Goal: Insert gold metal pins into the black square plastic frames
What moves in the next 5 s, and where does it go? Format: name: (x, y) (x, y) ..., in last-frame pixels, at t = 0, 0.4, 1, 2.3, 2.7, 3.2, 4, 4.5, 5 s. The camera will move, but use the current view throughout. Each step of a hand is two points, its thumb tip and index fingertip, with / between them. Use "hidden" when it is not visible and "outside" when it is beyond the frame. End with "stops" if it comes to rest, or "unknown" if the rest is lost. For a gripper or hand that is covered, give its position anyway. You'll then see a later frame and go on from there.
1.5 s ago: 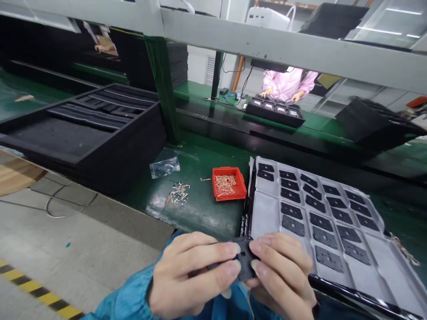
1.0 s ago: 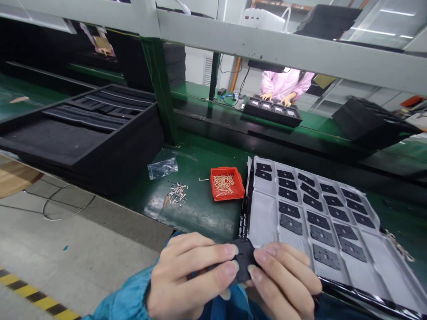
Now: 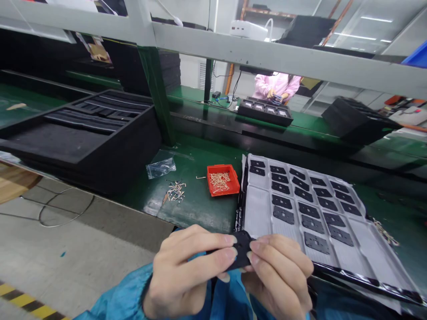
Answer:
black plastic frame: (240, 250) (240, 247) (223, 145) (231, 143) (231, 143) (231, 143) hidden hidden hidden
black plastic frame: (258, 172) (258, 172) (258, 172) (258, 172) (258, 172) (258, 172) (260, 171) (264, 179) (242, 196)
thin gold metal pin: hidden hidden hidden (219, 188) (211, 182) (226, 183) (255, 208) (296, 199) (250, 191)
left hand: (216, 259)/(235, 262) (220, 253)/(242, 257) (199, 179)/(202, 177) (218, 195)/(222, 189) (188, 163)/(193, 169) (178, 158)/(181, 165) (261, 172)/(261, 165) (264, 177)/(265, 174) (249, 193)/(252, 189)
right hand: (252, 251)/(244, 270) (250, 242)/(241, 254) (222, 131)/(225, 129) (219, 189)/(218, 197) (212, 191)/(207, 191) (225, 192)/(220, 186) (263, 209)/(259, 215) (297, 199)/(292, 205) (256, 191)/(252, 196)

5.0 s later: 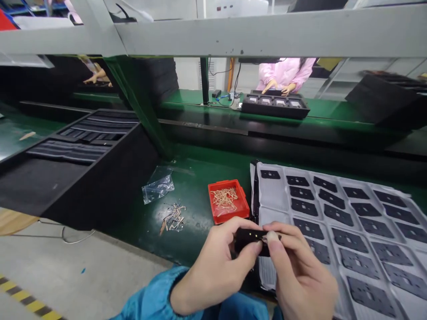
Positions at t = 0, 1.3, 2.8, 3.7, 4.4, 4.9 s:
black plastic frame: (252, 242) (254, 250) (276, 318) (237, 190) (228, 163) (228, 163)
thin gold metal pin: hidden hidden hidden (163, 202) (196, 235) (200, 236)
left hand: (262, 243)/(265, 233) (256, 250)/(268, 255) outside (169, 203)/(164, 207) (196, 221)/(199, 227) (200, 225)/(200, 216)
right hand: (271, 239)/(266, 246) (274, 251)/(284, 245) unknown

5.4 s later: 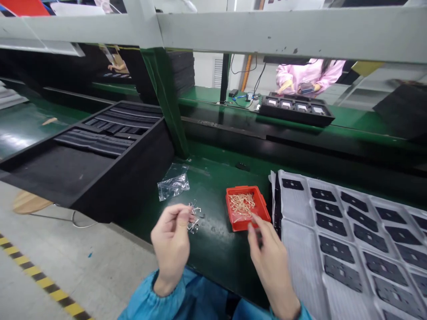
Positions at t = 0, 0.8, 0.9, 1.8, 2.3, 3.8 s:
black plastic frame: (292, 184) (298, 183) (297, 187) (278, 249) (267, 261) (282, 317)
thin gold metal pin: (251, 219) (368, 290) (395, 307) (296, 249) (282, 258) hidden
left hand: (190, 211)/(195, 212) (306, 182)/(302, 172) unknown

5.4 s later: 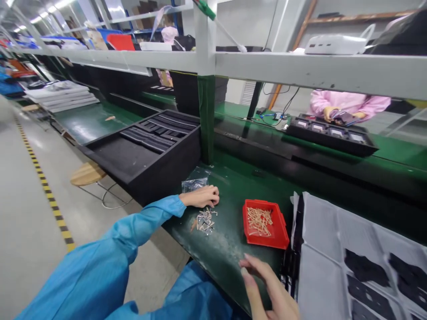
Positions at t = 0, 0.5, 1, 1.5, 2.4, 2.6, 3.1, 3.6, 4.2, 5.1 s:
black plastic frame: (366, 268) (366, 268) (366, 268) (366, 268) (366, 268) (366, 268) (375, 268) (361, 279) (298, 273) (331, 298)
thin gold metal pin: (215, 204) (227, 224) (241, 237) (265, 249) (269, 249) (288, 268) outside outside (319, 274) hidden
left hand: (215, 206)/(213, 206) (226, 213)/(225, 216) (239, 230)/(241, 235) (268, 247)/(267, 235) (257, 243)/(275, 243) (272, 263)/(293, 268) (365, 268)/(357, 245) (375, 278)/(370, 277) (317, 280)/(321, 271) (312, 269)/(308, 287)
right hand: (249, 272)/(245, 259) (229, 234)/(224, 232) (242, 246)/(235, 244) (268, 255)/(264, 249) (273, 254)/(254, 247) (287, 270)/(271, 273) outside outside (330, 280)/(322, 281) (327, 301)/(353, 304)

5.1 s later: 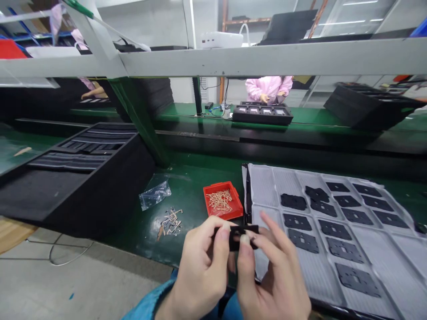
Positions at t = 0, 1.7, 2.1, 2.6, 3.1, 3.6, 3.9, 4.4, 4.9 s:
black plastic frame: (242, 237) hidden outside (199, 199) (196, 161) stops
thin gold metal pin: hidden hidden hidden hidden (178, 209) (180, 216) (177, 222) (187, 220) (209, 230)
left hand: (227, 223)/(236, 238) outside (224, 293)/(244, 290) (210, 161)/(207, 156) (178, 205)/(176, 209) (181, 210)/(178, 215) (180, 217)/(174, 221) (168, 216)/(168, 205) (161, 200)/(164, 205)
right hand: (247, 242)/(257, 234) outside (260, 278)/(246, 289) unknown

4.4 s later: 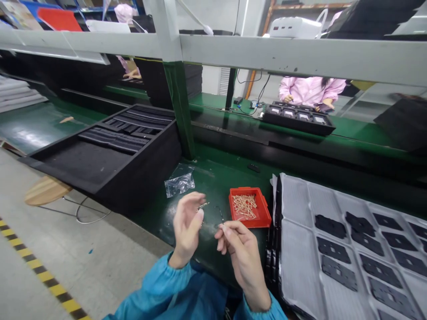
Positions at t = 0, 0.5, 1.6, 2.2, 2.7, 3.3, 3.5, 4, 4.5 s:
black plastic frame: (339, 273) (339, 273) (349, 278) (277, 253) (273, 262) (286, 279) (284, 280) (281, 275) (291, 297)
thin gold metal pin: (222, 220) (247, 237) outside (291, 251) (286, 259) hidden hidden hidden hidden
left hand: (205, 213)/(205, 201) (199, 195)/(199, 200) (343, 271)/(348, 267) (293, 256)/(292, 255) (285, 268)/(294, 262) (275, 265)/(286, 275) (267, 264)/(277, 271) (257, 262)/(270, 267) (274, 269)/(277, 289)
right hand: (224, 227)/(220, 230) (247, 249)/(245, 244) outside (299, 256)/(297, 261) (291, 264)/(290, 270) (292, 280)/(290, 282) (292, 283)/(288, 283) (293, 284)/(303, 279) (323, 293)/(323, 281)

